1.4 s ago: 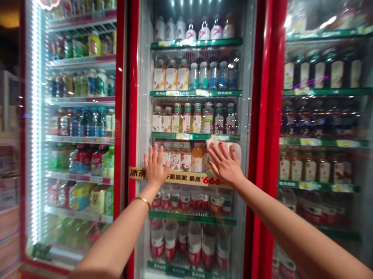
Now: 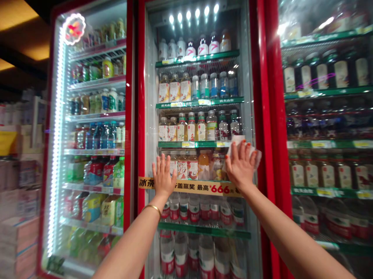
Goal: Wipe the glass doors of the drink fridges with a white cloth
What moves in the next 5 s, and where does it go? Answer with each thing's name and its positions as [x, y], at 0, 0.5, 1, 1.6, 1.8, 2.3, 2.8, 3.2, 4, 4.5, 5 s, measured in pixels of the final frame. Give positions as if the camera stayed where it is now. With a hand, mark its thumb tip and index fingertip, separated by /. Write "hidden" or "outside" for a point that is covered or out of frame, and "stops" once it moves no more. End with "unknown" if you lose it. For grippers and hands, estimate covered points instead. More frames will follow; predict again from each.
white cloth: [242, 153] [239, 141] [194, 118] [184, 173] [239, 182] [252, 198] [238, 199] [192, 196] [196, 242] [227, 256] outside
left hand: [174, 169]/[168, 156] [169, 168]/[168, 155] [166, 168]/[157, 155] [160, 171]/[153, 159] [173, 191]/[172, 178] [182, 206]/[182, 193] [168, 233]/[166, 220] [169, 238]/[163, 227] [159, 247]/[152, 233] [174, 237]/[171, 225] [172, 236]/[171, 224]
right hand: [223, 157]/[231, 141] [219, 150]/[220, 133] [177, 132]/[174, 120] [179, 186]/[169, 175] [224, 195]/[218, 180] [235, 210]/[237, 194] [217, 209]/[219, 195] [184, 210]/[175, 200] [198, 252]/[179, 248] [224, 268]/[207, 260] outside

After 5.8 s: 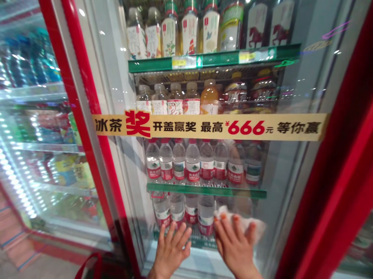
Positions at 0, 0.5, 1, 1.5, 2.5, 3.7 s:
white cloth: [240, 225] [215, 179] [243, 110] [236, 114] [202, 102] [258, 170]
left hand: [189, 238]/[189, 230] [161, 231]/[160, 223] [169, 128]/[160, 97] [166, 132]/[161, 100] [145, 136]/[139, 110] [149, 133]/[135, 107]
right hand: [221, 234]/[214, 220] [196, 196]/[190, 177] [221, 138]/[217, 107] [228, 145]/[210, 122] [199, 131]/[174, 114] [250, 189]/[233, 174]

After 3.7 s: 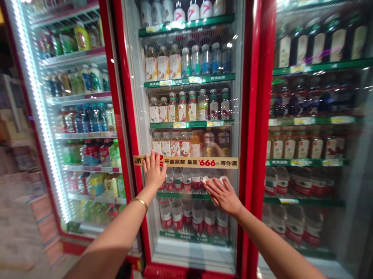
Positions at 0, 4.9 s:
white cloth: [216, 183] [144, 171]
red-framed glass fridge door with yellow banner: [188, 128] [51, 129]
right hand: [213, 192]/[203, 185] [141, 162]/[141, 155]

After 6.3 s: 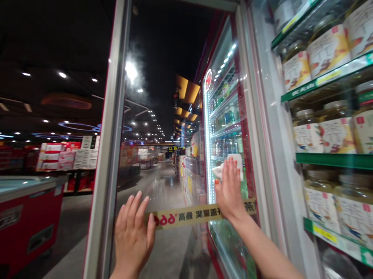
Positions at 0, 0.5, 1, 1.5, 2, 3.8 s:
white cloth: [230, 167] [183, 150] [174, 171] [147, 138] [173, 96] outside
red-framed glass fridge door with yellow banner: [182, 170] [182, 169] [182, 174] [183, 169] [184, 170] [191, 158]
left hand: [150, 213]/[147, 197] [154, 199]/[140, 183] [152, 188]/[134, 170] [151, 188]/[135, 172] [146, 180]/[137, 163] [165, 263]/[164, 245]
right hand: [211, 184]/[220, 164] [183, 168]/[185, 147] [173, 177]/[172, 153] [142, 147]/[135, 129] [153, 111]/[159, 96] outside

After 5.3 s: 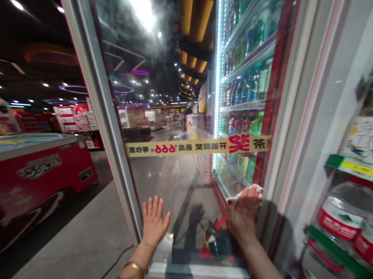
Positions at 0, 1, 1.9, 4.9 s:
white cloth: [247, 194] [193, 207] [163, 182] [204, 171]
red-framed glass fridge door with yellow banner: [195, 91] [203, 87] [189, 95] [191, 85]
left hand: [166, 208]/[163, 198] [165, 216]/[159, 208] [167, 221]/[158, 211] [155, 174]/[139, 159]
right hand: [230, 200]/[239, 185] [193, 216]/[183, 208] [158, 195]/[151, 183] [206, 171]/[202, 155]

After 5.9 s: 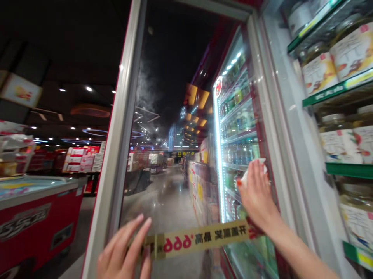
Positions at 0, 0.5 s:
white cloth: [253, 172] [251, 144]
right hand: [235, 182]/[247, 162] [231, 160]/[240, 141]

